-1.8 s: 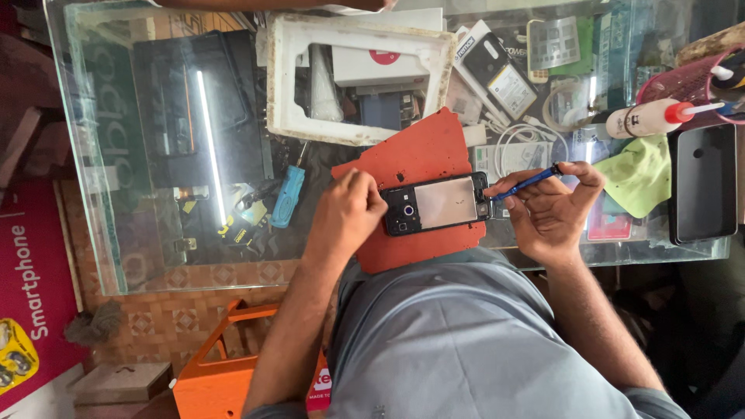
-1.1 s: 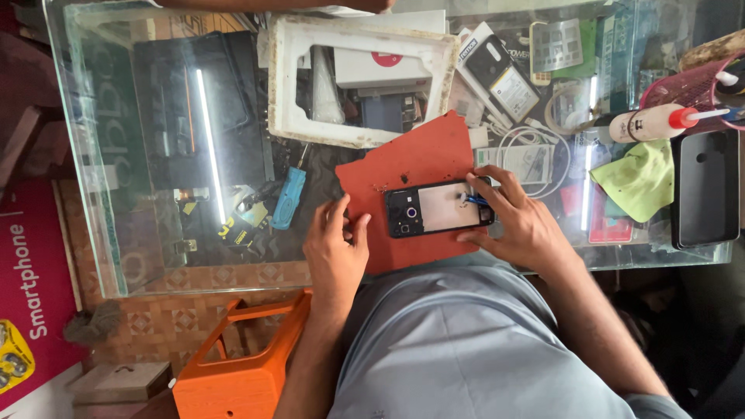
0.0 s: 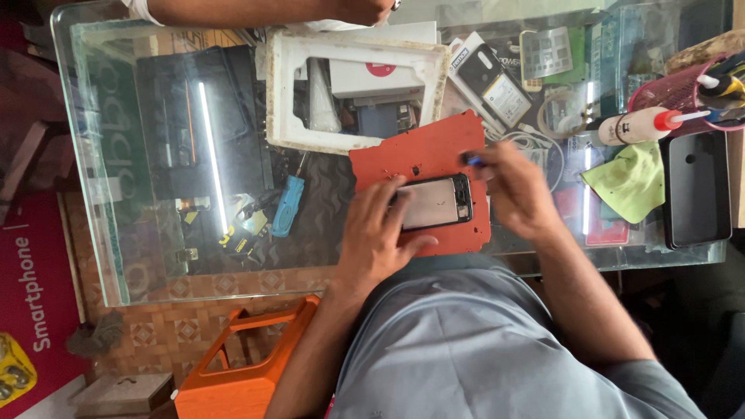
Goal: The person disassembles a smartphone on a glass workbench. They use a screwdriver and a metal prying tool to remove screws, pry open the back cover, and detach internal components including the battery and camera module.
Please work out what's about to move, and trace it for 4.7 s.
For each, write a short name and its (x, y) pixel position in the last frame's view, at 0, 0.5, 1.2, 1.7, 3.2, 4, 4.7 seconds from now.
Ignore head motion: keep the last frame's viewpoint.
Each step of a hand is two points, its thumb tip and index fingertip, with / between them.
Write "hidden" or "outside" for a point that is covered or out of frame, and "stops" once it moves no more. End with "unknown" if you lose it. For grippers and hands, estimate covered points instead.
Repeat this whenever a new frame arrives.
dark blue precision screwdriver: (471, 159) (497, 180) (478, 195) (486, 181) (496, 181) (474, 191) (484, 190)
left hand: (436, 239)/(408, 192) (440, 230)/(436, 200) (440, 229)/(437, 201) (441, 230)/(438, 201) (427, 225)/(432, 201) stops
right hand: (476, 179)/(473, 159) (489, 184)/(526, 178) (475, 196)/(492, 188) (466, 193)/(498, 176) (487, 191)/(517, 179) (472, 192)/(496, 179) (473, 198)/(501, 184)

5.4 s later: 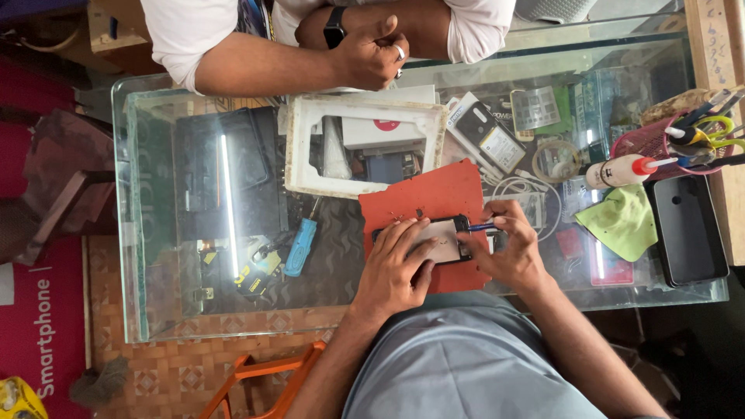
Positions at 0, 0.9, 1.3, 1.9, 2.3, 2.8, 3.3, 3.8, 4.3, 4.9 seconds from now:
dark blue precision screwdriver: (482, 227) (483, 234) (472, 241) (474, 239) (474, 238) (492, 237) (515, 249) (510, 250) (499, 254) (499, 255)
left hand: (429, 263)/(434, 240) (428, 260)/(432, 238) (428, 261)/(431, 238) (427, 261)/(431, 240) (428, 261)/(432, 239) (456, 255)/(451, 248) (453, 246)/(451, 239) (449, 237)/(448, 233) (451, 242)/(449, 243) (451, 242)/(445, 241)
right hand: (466, 235)/(495, 222) (475, 244)/(503, 233) (462, 247)/(482, 240) (464, 247)/(485, 233) (463, 244)/(486, 233) (484, 244)/(509, 236) (502, 259)/(534, 244) (498, 260)/(535, 246) (487, 262)/(521, 254) (489, 263)/(524, 256)

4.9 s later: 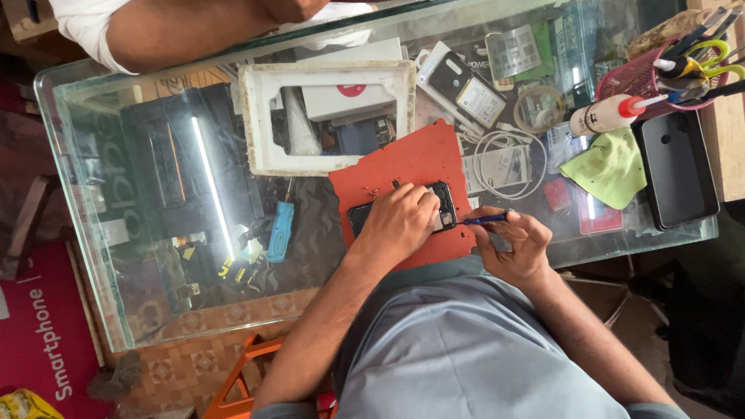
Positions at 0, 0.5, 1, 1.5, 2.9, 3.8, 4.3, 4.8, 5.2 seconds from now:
dark blue precision screwdriver: (485, 219) (487, 216) (480, 222) (461, 226) (489, 216) (516, 199) (490, 210) (473, 220) (459, 235)
left hand: (434, 211)/(428, 211) (436, 218)/(434, 221) (436, 210)/(434, 205) (435, 216)/(436, 201) (443, 225)/(442, 218) (449, 220)/(443, 217) (392, 194)/(386, 188) (351, 185)/(349, 176) (351, 193)/(355, 180)
right hand: (476, 228)/(511, 218) (478, 227)/(513, 213) (473, 230)/(503, 220) (462, 230)/(463, 232) (483, 220)/(506, 218) (502, 208)/(542, 194) (480, 218)/(517, 212) (461, 226)/(494, 222) (450, 232)/(473, 227)

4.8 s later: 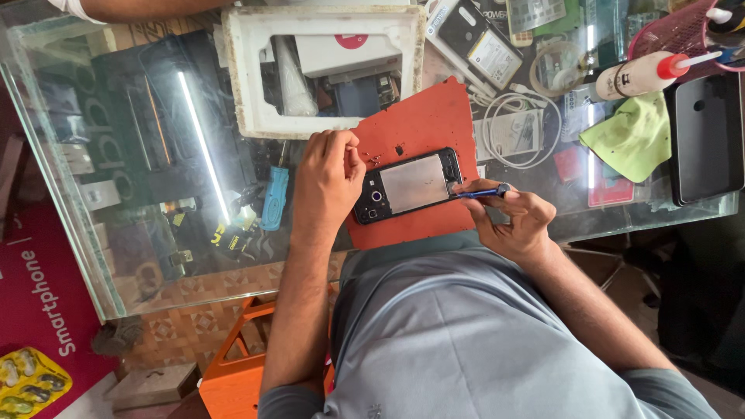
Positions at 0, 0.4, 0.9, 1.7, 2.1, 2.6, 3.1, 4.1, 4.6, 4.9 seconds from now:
black and blue smartphone: (406, 185) (406, 185) (407, 185) (405, 183) (404, 183) (403, 186) (407, 187) (404, 189) (405, 198) (402, 208)
dark blue precision screwdriver: (482, 193) (466, 209) (465, 204) (470, 197) (491, 189) (519, 160) (476, 159) (408, 224) (434, 227) (533, 152)
left hand: (351, 152)/(349, 143) (351, 162)/(355, 148) (417, 200)/(407, 182) (438, 205)/(436, 190) (442, 204)/(437, 189) (444, 191)/(437, 178) (408, 221)/(360, 167) (399, 223)/(363, 167) (398, 210)/(376, 184) (384, 204)/(386, 194)
right hand: (468, 200)/(506, 197) (455, 205)/(482, 201) (465, 202)/(482, 201) (462, 200)/(482, 194) (478, 192)/(507, 186) (498, 169)/(553, 147) (466, 164)/(498, 157) (451, 218)/(420, 205) (463, 224)/(451, 209) (556, 160)/(545, 141)

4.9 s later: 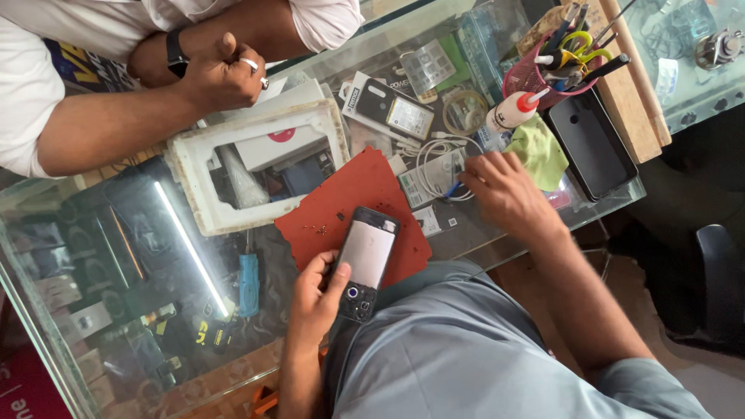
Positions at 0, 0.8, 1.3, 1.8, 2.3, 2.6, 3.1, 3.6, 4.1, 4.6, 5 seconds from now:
black and blue smartphone: (365, 263) (341, 259) (321, 257) (322, 256) (327, 255) (325, 255) (330, 255) (328, 258) (348, 260) (359, 254) (364, 256)
dark blue precision screwdriver: (455, 187) (483, 176) stops
thin metal prying tool: (617, 17) hidden hidden (431, 215) (449, 232) (452, 237) (446, 272) (438, 295) (469, 254) (469, 273) (472, 239)
left hand: (346, 265)/(347, 255) (314, 276)/(343, 223) (324, 257)/(298, 240) (328, 247)/(303, 243) (332, 243)/(313, 241) (332, 243)/(311, 236) (337, 240)/(316, 236) (345, 241)/(320, 241) (382, 254)/(330, 254) (384, 250)/(336, 247) (390, 255)/(342, 254)
right hand: (479, 188)/(464, 176) (584, 20)/(589, 14) unknown

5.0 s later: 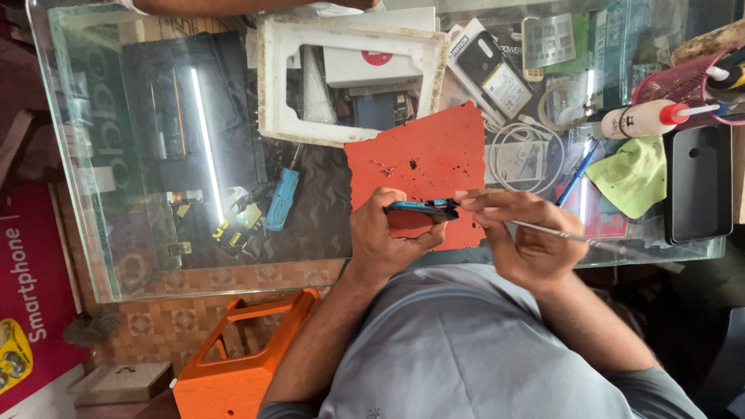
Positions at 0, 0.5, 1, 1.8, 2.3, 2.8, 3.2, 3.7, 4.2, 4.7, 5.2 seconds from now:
black and blue smartphone: (421, 209) (422, 215) (430, 219) (383, 200) (388, 197) (395, 198) (402, 203) (406, 209) (412, 205) (411, 209) (418, 215)
thin metal prying tool: (559, 234) (542, 278) (551, 235) (521, 230) (506, 269) (494, 228) (487, 212) (508, 266) (480, 290) (499, 241) (555, 214)
left hand: (446, 219)/(401, 198) (445, 217)/(412, 205) (451, 226)/(420, 206) (364, 193)/(333, 177) (397, 201)/(348, 182) (423, 209)/(364, 184) (422, 213)/(366, 182) (430, 216)/(373, 190) (432, 213)/(374, 188) (441, 216)/(377, 185) (452, 226)/(385, 181)
right hand: (484, 211)/(494, 213) (467, 228)/(475, 239) (474, 218)/(480, 217) (461, 217)/(470, 221) (451, 217)/(457, 225) (450, 210)/(456, 211) (445, 208)/(453, 204) (436, 225)/(448, 228) (424, 233)/(443, 242) (439, 220)/(444, 218) (518, 186)/(526, 180)

